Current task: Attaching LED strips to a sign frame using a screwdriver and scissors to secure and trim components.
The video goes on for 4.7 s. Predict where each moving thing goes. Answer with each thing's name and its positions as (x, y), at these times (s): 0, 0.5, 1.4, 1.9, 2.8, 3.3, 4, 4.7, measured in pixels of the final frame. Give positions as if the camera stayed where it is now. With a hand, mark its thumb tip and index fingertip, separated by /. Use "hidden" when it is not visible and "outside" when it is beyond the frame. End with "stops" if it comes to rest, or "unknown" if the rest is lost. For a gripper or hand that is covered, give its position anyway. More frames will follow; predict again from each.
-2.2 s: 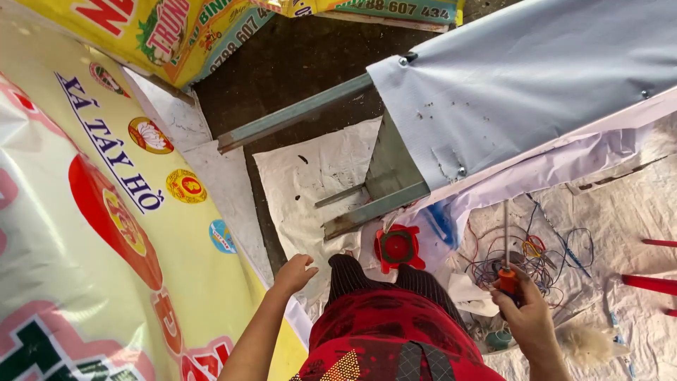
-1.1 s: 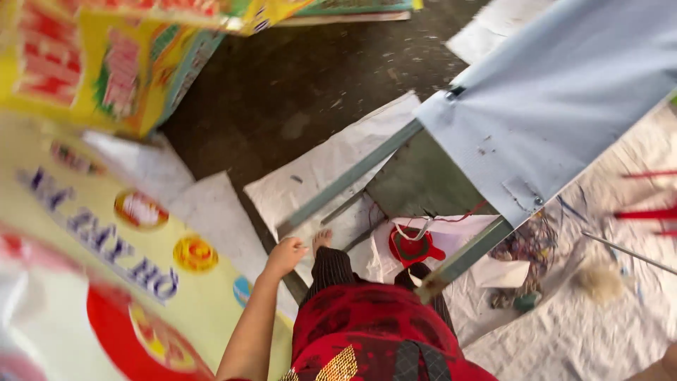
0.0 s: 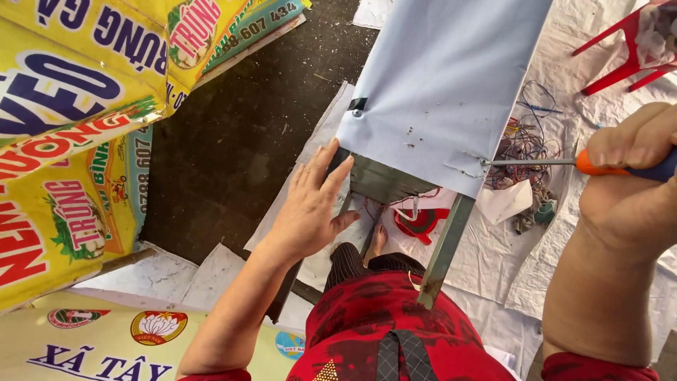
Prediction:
orange and blue screwdriver: (580, 162) (548, 154) (547, 139) (567, 142) (534, 135) (540, 140) (548, 146) (543, 154)
left hand: (355, 215)/(350, 161) (355, 213)/(351, 163) (348, 211)/(344, 170) (347, 210)/(344, 170) (351, 208)/(348, 169) (347, 209)/(345, 173) (333, 194)/(330, 148) (341, 192)/(336, 148)
right hand: outside/(652, 166) (616, 133)/(613, 125) outside/(648, 76) outside/(662, 106) (623, 109)/(570, 102) unknown

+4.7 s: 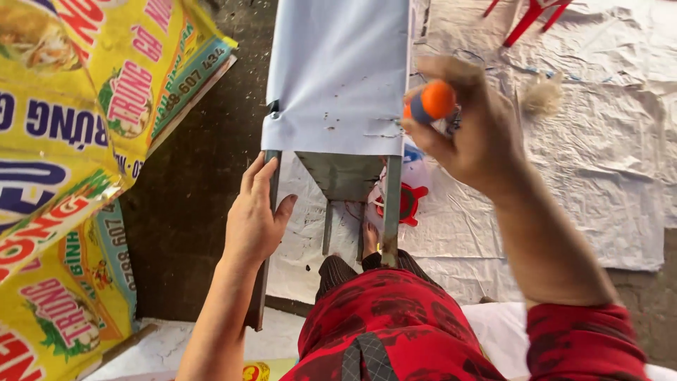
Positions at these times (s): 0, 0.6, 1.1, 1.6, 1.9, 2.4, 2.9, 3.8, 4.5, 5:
orange and blue screwdriver: (417, 108) (455, 134) (466, 165) (439, 205) (418, 197) (387, 204) (390, 210) (371, 217) (344, 217) (315, 206)
metal sign frame with white cover: (336, 111) (336, 111) (337, 105) (378, 90) (351, 86) (325, 93) (350, 80) (339, 93) (314, 92) (286, 90)
yellow food advertising banner: (74, 169) (74, 169) (74, 169) (74, 169) (74, 169) (74, 169) (74, 169) outside outside outside
left hand: (291, 200)/(272, 163) (273, 248)/(263, 209) (275, 297)/(256, 269) (281, 260)/(275, 249) (260, 261)/(256, 252) (239, 261)/(226, 253) (88, 192)/(99, 193) outside outside outside
right hand: (407, 119)/(437, 70) (422, 99)/(462, 111) (447, 169)/(453, 135) (417, 216)/(407, 168) (398, 211)/(385, 165) (368, 219)/(352, 180) (368, 210)/(367, 177) (349, 219)/(349, 187) (324, 218)/(324, 185) (294, 212)/(295, 178)

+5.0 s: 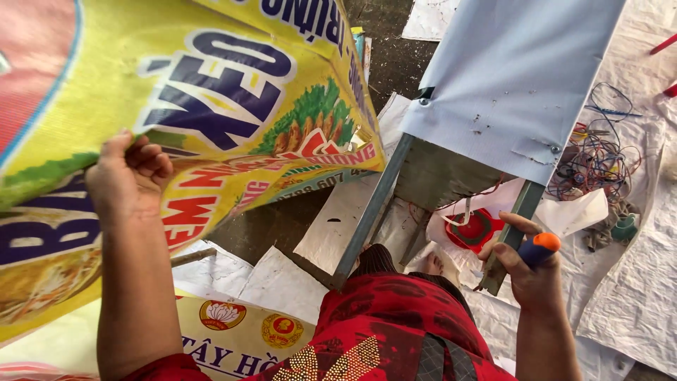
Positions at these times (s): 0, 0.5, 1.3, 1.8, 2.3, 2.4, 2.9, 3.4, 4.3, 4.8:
orange and blue screwdriver: (529, 254) (531, 262) (554, 264) (571, 271) (572, 275) (581, 276) (602, 324) (538, 344) (523, 332) (479, 252)
metal sign frame with white cover: (492, 116) (502, 122) (522, 127) (532, 132) (513, 142) (516, 144) (490, 146) (479, 142) (389, 196) (389, 196)
yellow food advertising banner: (175, 122) (178, 138) (162, 147) (163, 125) (204, 133) stops
left hand: (125, 133)/(135, 138) (127, 105)/(140, 116) (115, 115)/(132, 124) (209, 129)/(205, 129) (415, 279)/(421, 255) (420, 278)/(426, 257) (426, 294)/(428, 259) (403, 274)/(397, 254) (384, 282)/(380, 286) (407, 344)/(397, 343)
right hand: (497, 250)/(505, 216) (500, 257)/(508, 225) (530, 255)/(537, 225) (546, 263)/(559, 227) (553, 264)/(571, 227) (559, 263)/(574, 236) (582, 319)/(603, 309) (527, 351)/(536, 336) (528, 338)/(528, 340) (476, 256)/(481, 258)

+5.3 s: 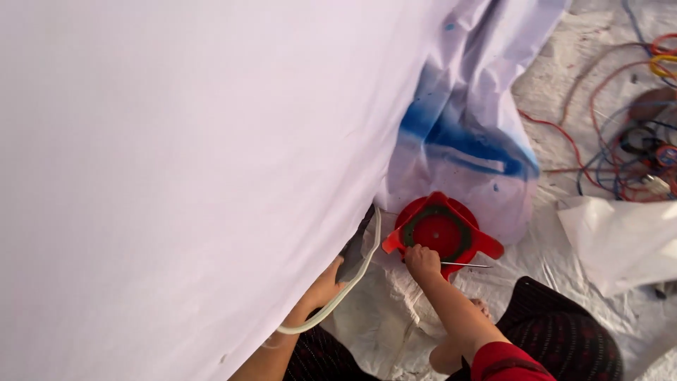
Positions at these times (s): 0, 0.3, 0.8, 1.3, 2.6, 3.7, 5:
orange and blue screwdriver: (436, 262) (474, 239) (402, 250) (380, 245) (390, 216) (406, 359) (487, 380)
small red plastic stool: (439, 235) (454, 218) (398, 283) (396, 291) (404, 312) stops
white LED strip: (349, 286) (349, 286) (349, 286) (349, 286) (309, 162) (240, 186) (331, 220)
red electrical wire: (295, 222) (295, 222) (295, 222) (295, 222) (295, 222) (404, 246) (243, 255)
left hand: (344, 284)/(340, 264) (359, 270)/(348, 241) (342, 259)/(327, 241) (354, 264)/(345, 250) (322, 231)/(325, 233) (239, 247)/(236, 246) (278, 295)/(277, 292)
right hand: (411, 252)/(415, 256) (441, 250)/(442, 238) (414, 268)/(403, 265) (380, 255)/(373, 246) (375, 232)/(390, 219) (418, 325)/(410, 330) (478, 380)/(481, 380)

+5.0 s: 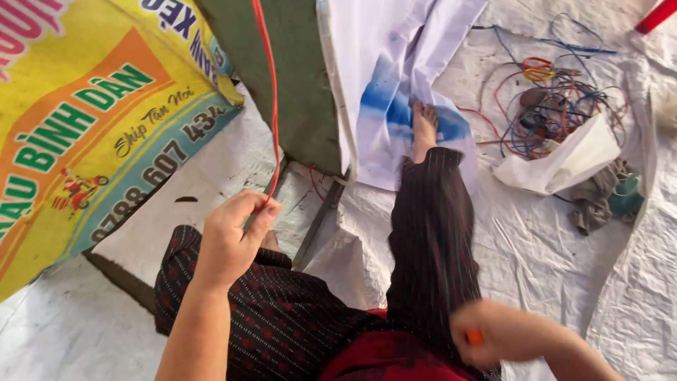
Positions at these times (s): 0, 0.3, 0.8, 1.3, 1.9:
orange and blue screwdriver: (475, 338) (523, 296) (400, 175) (377, 238) (414, 221)
white LED strip: (338, 95) (338, 95) (348, 117) (323, 126) (347, 105)
red electrical wire: (274, 106) (278, 114) (299, 119) (291, 120) (271, 105)
left hand: (275, 211)/(274, 209) (282, 201)/(279, 199) (299, 194)/(292, 196) (287, 171)/(291, 173) (295, 155)/(303, 159)
right hand: (467, 342)/(469, 341) (494, 310)/(495, 292) (355, 174)/(359, 160) (342, 221)/(342, 223) (389, 186)/(396, 177)

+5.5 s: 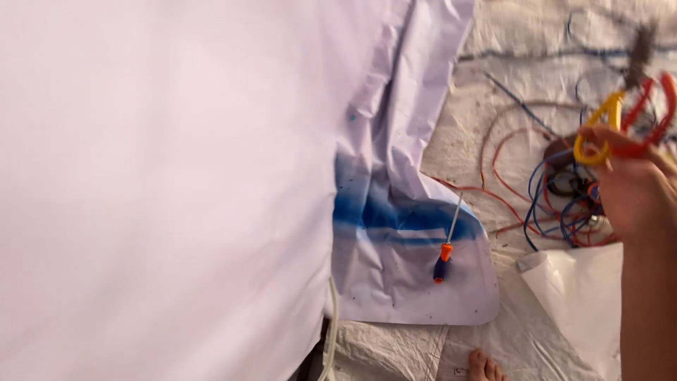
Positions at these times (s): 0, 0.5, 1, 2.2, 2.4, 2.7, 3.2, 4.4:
red electrical wire: hidden (130, 304) (128, 335) (265, 329) (260, 331) (136, 337) (86, 347) (117, 343)
red and yellow scissors: (630, 106) (581, 217) (522, 349) outside outside outside outside outside

